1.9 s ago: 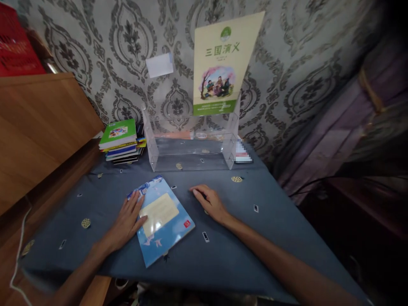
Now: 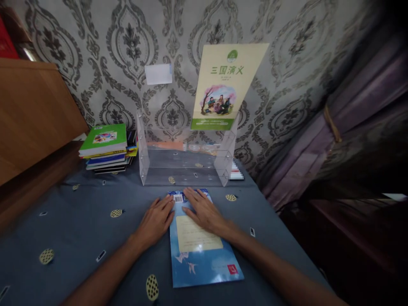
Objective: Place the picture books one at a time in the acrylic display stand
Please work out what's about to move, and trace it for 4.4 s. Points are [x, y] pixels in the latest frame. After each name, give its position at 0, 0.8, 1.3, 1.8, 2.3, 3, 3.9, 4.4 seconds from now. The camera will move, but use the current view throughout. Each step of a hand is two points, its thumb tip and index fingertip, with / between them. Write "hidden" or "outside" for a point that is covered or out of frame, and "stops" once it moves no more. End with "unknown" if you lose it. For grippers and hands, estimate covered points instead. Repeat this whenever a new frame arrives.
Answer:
blue picture book: [199, 231] [196, 230] [192, 228] [192, 229] [193, 228] [197, 233] outside [208, 237]
left hand: [173, 212]/[178, 203] [175, 210]/[177, 201] [193, 206]/[195, 194] [206, 211]/[212, 202] [214, 230]/[222, 223] outside/[232, 292] outside [175, 201]/[179, 194]
right hand: [185, 208]/[180, 192] [209, 193]/[201, 187] [209, 190]/[201, 183] [208, 189]/[200, 184] [208, 190]/[200, 185] [207, 196]/[200, 187] [227, 298]/[213, 248] [231, 273]/[219, 268]

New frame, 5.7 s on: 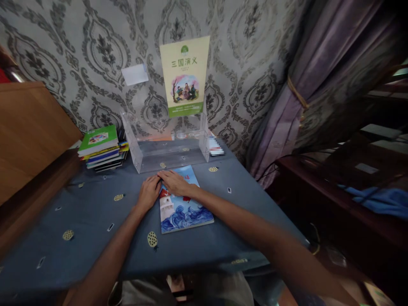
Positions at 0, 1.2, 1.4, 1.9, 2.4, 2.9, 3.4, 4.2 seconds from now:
left hand: [159, 182]/[164, 177] [187, 175]/[192, 170] [187, 174]/[192, 170] [186, 174]/[192, 171] [188, 175]/[194, 170] [190, 178]/[196, 174] [191, 182]/[197, 176] [192, 184]/[197, 179]
right hand: [162, 182]/[155, 176] [194, 173]/[188, 164] [196, 172]/[189, 163] [197, 177]/[187, 168] [196, 187]/[187, 175] [201, 190]/[189, 178] [206, 196]/[191, 183] [217, 213]/[197, 201]

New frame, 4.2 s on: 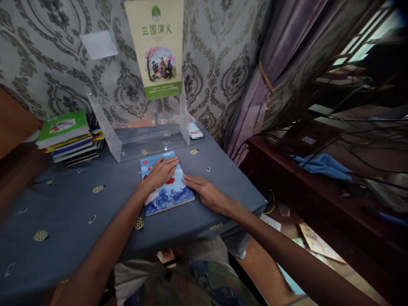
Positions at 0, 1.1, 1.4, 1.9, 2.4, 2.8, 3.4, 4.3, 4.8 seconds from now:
left hand: [175, 167]/[180, 162] [178, 175]/[184, 169] [179, 176]/[185, 170] [181, 181]/[187, 176] [183, 186]/[189, 180] [183, 192]/[190, 185] [189, 205]/[191, 191] [171, 223]/[171, 204] [160, 227]/[161, 208]
right hand: [198, 190]/[180, 182] [195, 188]/[179, 181] [195, 190]/[180, 182] [198, 193]/[181, 184] [203, 200]/[183, 188] [203, 202]/[185, 193] [204, 204]/[187, 195] [204, 203]/[186, 195] [193, 207]/[182, 197]

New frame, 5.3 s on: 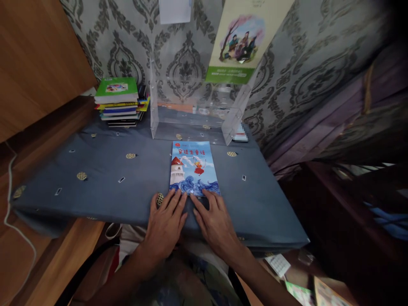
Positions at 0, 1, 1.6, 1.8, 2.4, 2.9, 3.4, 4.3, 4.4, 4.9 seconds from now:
left hand: [183, 210]/[187, 195] [182, 211]/[182, 196] [183, 211]/[182, 200] [184, 212]/[182, 198] [185, 209]/[182, 195] [184, 205]/[180, 193] [184, 203]/[180, 189] [185, 200]/[181, 186] stops
right hand: [197, 208]/[190, 194] [184, 214]/[173, 193] [177, 200]/[166, 192] [177, 196]/[168, 190] [176, 192]/[166, 186] [175, 189]/[165, 177] [173, 183]/[165, 173] [168, 162]/[166, 153] [167, 160]/[167, 151] [165, 153]/[170, 143]

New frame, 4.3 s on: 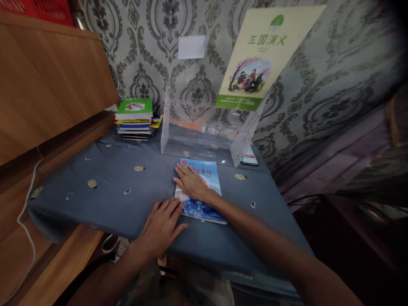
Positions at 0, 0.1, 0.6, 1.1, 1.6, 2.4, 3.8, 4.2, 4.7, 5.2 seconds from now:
left hand: [187, 221]/[184, 205] [186, 222]/[185, 205] [185, 221]/[185, 205] [184, 218]/[184, 204] [186, 199]/[187, 187] [201, 170]/[201, 164] [212, 172]/[220, 168] [217, 176]/[220, 168] stops
right hand: [173, 178]/[173, 168] [173, 176]/[173, 166] [172, 169]/[177, 159] [182, 167]/[189, 159] [201, 170]/[206, 163] [206, 170]/[206, 163] [213, 194]/[212, 179] [218, 216]/[212, 197] [220, 241]/[214, 218] [222, 241]/[215, 219]

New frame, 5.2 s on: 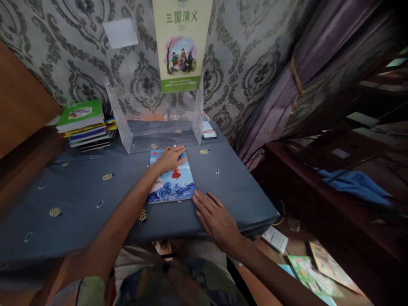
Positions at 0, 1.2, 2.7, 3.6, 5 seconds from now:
blue picture book: [171, 173] [173, 173] [172, 173] [171, 174] [167, 185]
left hand: [185, 158]/[186, 150] [191, 195]/[194, 191] [188, 204]/[194, 197] [187, 161]/[186, 150] unknown
right hand: [198, 211]/[188, 196] [217, 204]/[205, 203] [205, 209]/[191, 194] [197, 211]/[189, 196] [193, 143]/[193, 142]

